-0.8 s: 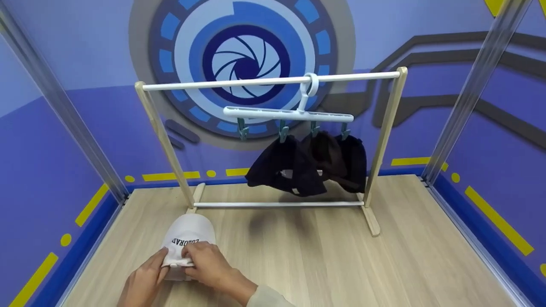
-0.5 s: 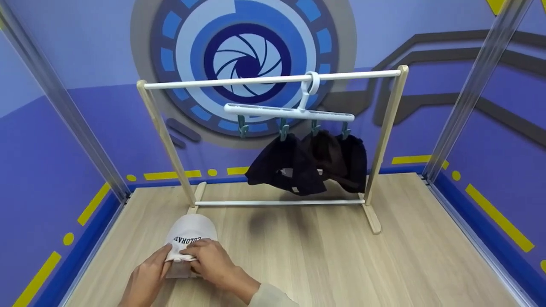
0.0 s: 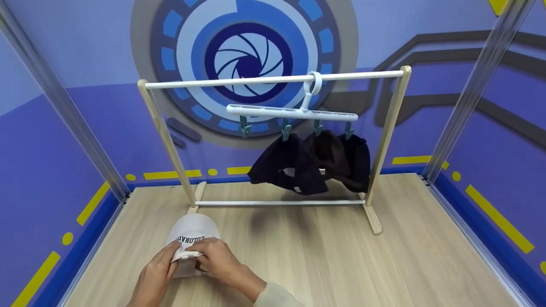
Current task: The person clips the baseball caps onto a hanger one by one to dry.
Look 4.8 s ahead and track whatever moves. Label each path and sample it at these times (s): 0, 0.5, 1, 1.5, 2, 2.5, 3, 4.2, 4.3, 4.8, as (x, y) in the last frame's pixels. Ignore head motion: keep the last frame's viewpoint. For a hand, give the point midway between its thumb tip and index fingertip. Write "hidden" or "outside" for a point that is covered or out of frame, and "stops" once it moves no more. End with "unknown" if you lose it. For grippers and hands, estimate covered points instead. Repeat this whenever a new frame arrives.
white baseball cap: (191, 243) (191, 242) (198, 236) (213, 229) (239, 226) (257, 221) (268, 219) (256, 200) (255, 198) (251, 185)
left hand: (182, 254) (185, 245) (199, 231) (221, 222) (241, 210) (254, 202) (262, 202) (250, 173) (250, 171) (246, 159)
right hand: (192, 256) (196, 247) (207, 235) (231, 224) (252, 211) (265, 205) (274, 197) (264, 178) (263, 177) (259, 163)

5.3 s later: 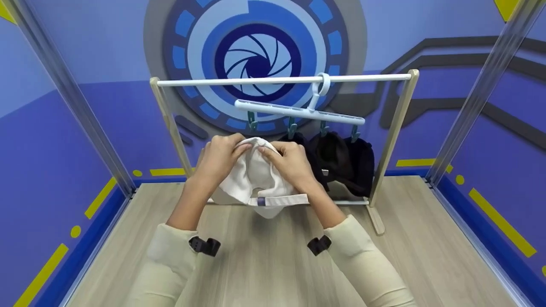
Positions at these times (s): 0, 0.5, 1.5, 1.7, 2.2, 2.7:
left hand: (252, 149) (254, 126) (259, 127) (261, 129) (260, 132) (261, 136)
right hand: (263, 154) (264, 158) (271, 162) (270, 160) stops

